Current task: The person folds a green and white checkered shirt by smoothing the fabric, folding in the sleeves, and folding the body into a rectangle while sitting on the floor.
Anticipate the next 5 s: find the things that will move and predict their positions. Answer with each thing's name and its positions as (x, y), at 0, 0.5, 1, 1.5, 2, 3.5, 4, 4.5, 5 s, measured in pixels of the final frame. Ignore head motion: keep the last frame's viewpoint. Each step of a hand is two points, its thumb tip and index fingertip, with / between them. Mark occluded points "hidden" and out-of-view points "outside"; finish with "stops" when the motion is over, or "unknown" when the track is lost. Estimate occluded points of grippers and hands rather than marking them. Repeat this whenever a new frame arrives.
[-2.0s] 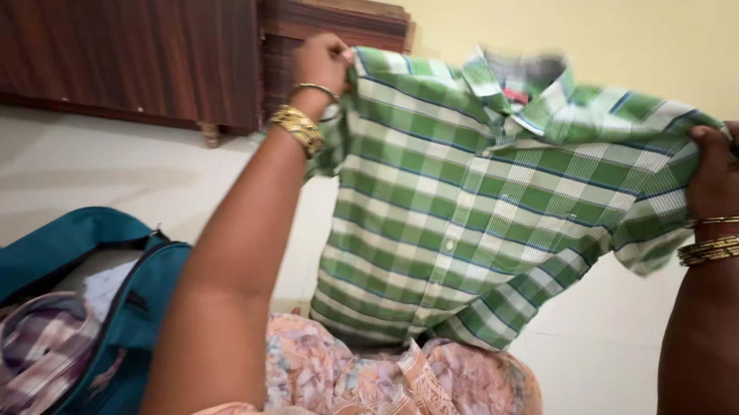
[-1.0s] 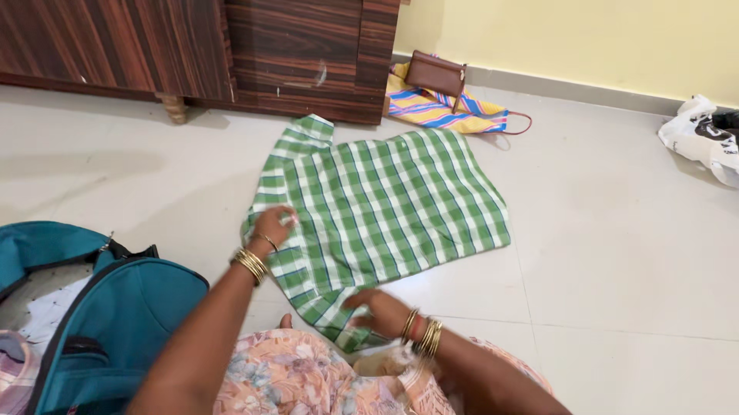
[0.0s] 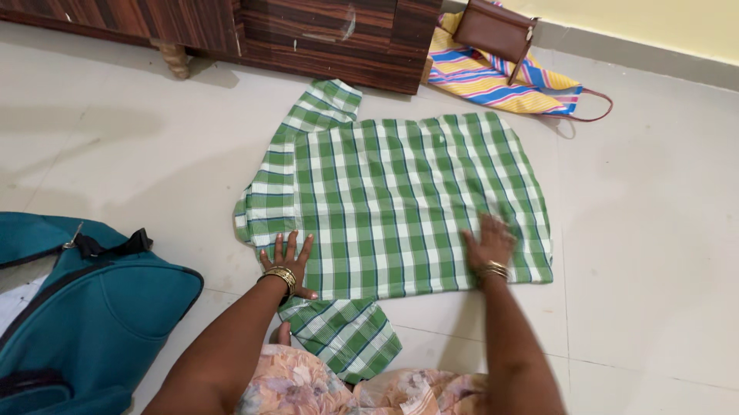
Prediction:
green and white checkered shirt: (393, 210) (415, 238) (423, 245) (416, 242) (423, 246) (409, 252) (409, 253) (412, 238) (406, 241)
left hand: (315, 301)/(310, 235) (334, 244)/(321, 205) (325, 265)/(307, 213) (323, 263)/(303, 213) (318, 266)/(300, 216) (283, 264)/(277, 242) (286, 311)/(313, 285) (304, 289)/(303, 284) (298, 277)/(280, 291)
right hand: (465, 230)/(487, 212) (501, 302)/(529, 277) (327, 246)/(334, 216) (555, 219)/(580, 222) (520, 179)/(532, 165) (377, 358)/(379, 314) (381, 323)/(381, 319) (392, 296)/(406, 285) (413, 336)/(418, 324)

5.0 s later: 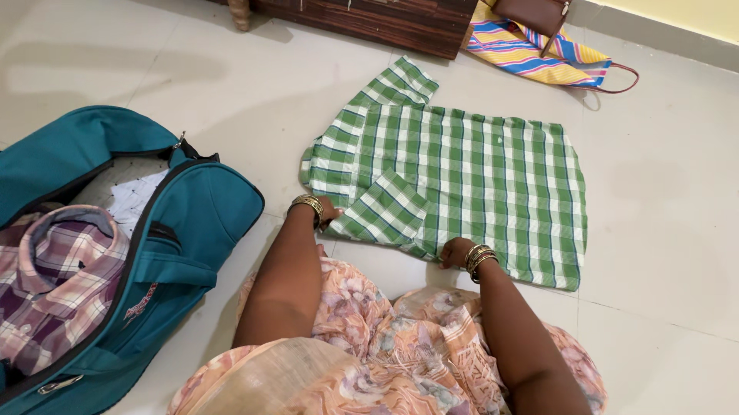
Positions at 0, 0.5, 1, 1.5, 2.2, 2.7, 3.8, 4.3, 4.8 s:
green and white checkered shirt: (441, 184) (442, 185) (442, 183) (448, 183) (447, 181) (446, 182) (446, 183) (446, 187) (442, 200)
left hand: (343, 213)/(326, 225) (342, 214)/(329, 201) (372, 233)/(383, 197) (369, 235)/(385, 189) (371, 237)/(380, 182) (364, 231)/(382, 178) (376, 236)/(382, 177) (375, 237)/(381, 177) (390, 189)/(374, 171)
right hand: (442, 269)/(446, 260) (438, 265)/(446, 260) (411, 236)/(417, 208) (378, 234)/(392, 204) (382, 240)/(408, 198) (386, 248)/(407, 196) (496, 209)/(513, 195) (529, 218)/(552, 211) (515, 228)/(546, 221)

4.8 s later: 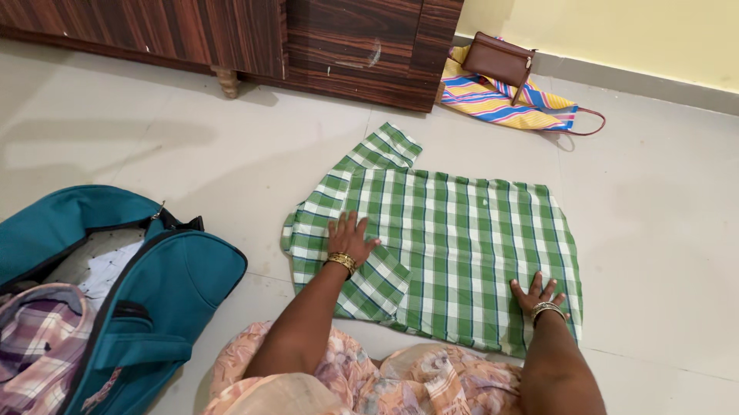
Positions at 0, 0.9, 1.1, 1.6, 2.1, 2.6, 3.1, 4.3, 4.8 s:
left hand: (376, 243)/(360, 225) (366, 246)/(348, 216) (360, 248)/(347, 216) (365, 252)/(347, 221) (363, 253)/(346, 222) (364, 252)/(347, 220) (363, 250)/(346, 219) (405, 237)/(391, 208) (400, 238)/(386, 209)
right hand: (507, 277)/(539, 268) (387, 238)/(398, 211) (349, 239)/(355, 213) (515, 220)/(533, 209) (482, 199)/(484, 189) (521, 205)/(537, 195) (422, 224)/(433, 202) (425, 223)/(436, 202) (481, 223)/(491, 206)

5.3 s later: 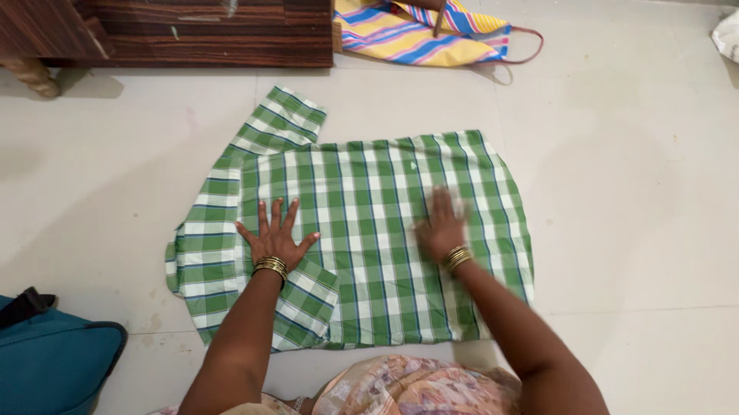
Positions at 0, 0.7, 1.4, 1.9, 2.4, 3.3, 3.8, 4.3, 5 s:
green and white checkered shirt: (352, 242) (350, 240) (349, 232) (356, 231) (360, 219) (365, 224) (354, 230) stops
left hand: (318, 236)/(296, 203) (313, 232)/(289, 200) (310, 230)/(286, 198) (323, 307)/(314, 259) (324, 293)/(318, 243) (322, 293)/(314, 242) (223, 339)/(231, 307) (232, 310)/(233, 287) (220, 273)/(208, 269)
right hand: (416, 223)/(432, 192) (472, 236)/(505, 215) (483, 247)/(508, 224) (485, 247)/(511, 224) (470, 232)/(498, 212) (474, 267)/(500, 233) (499, 326)/(497, 294) (537, 272)/(530, 272) (499, 221)/(500, 222)

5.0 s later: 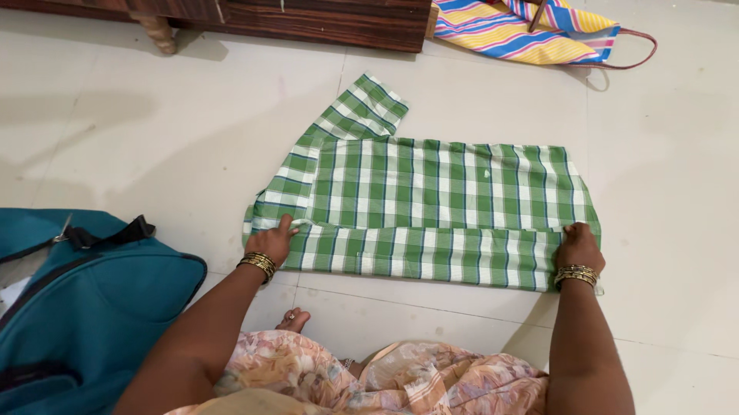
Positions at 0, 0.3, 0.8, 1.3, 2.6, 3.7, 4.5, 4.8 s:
green and white checkered shirt: (425, 212) (423, 212) (420, 216) (415, 233) (420, 254) (421, 250) (434, 254) (429, 252)
left hand: (296, 230)/(287, 225) (301, 225)/(295, 205) (348, 258)/(347, 225) (346, 261)/(344, 233) (354, 255)/(330, 238) (350, 251)/(326, 216) (349, 248)/(341, 212) (327, 204)/(323, 201)
right hand: (571, 229)/(571, 230) (573, 222)/(579, 221) (406, 272)/(411, 233) (486, 259)/(505, 227) (387, 223)/(380, 216) (531, 218)/(545, 195) (583, 206)/(583, 200) (583, 207)/(591, 190)

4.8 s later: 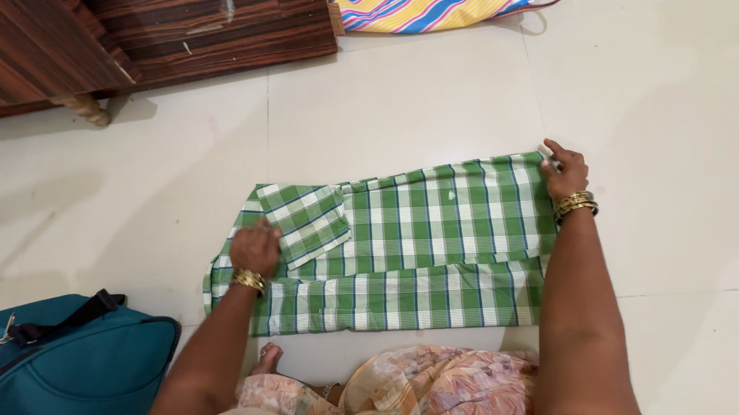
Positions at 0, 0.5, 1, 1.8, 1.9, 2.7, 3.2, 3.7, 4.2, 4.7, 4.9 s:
green and white checkered shirt: (393, 254) (396, 242) (389, 244) (379, 246) (374, 244) (370, 242) (364, 243) (363, 245) (381, 240) (379, 247) (375, 247)
left hand: (279, 234)/(278, 231) (280, 186)/(272, 178) (277, 243)/(276, 236) (313, 245)/(291, 218) (312, 245)/(289, 218) (306, 269)/(297, 263) (312, 269)/(302, 257) (312, 267)/(301, 256) (315, 258)/(304, 252) (339, 264)/(324, 231) (316, 258)/(298, 226)
right hand: (541, 163)/(546, 143) (557, 161)/(553, 152) (571, 220)/(557, 217) (514, 204)/(527, 177) (517, 195)/(522, 173) (526, 237)/(535, 222) (509, 229)/(528, 212) (532, 214)/(537, 214) (532, 211)/(548, 212) (386, 256)/(392, 218) (388, 254)/(394, 214)

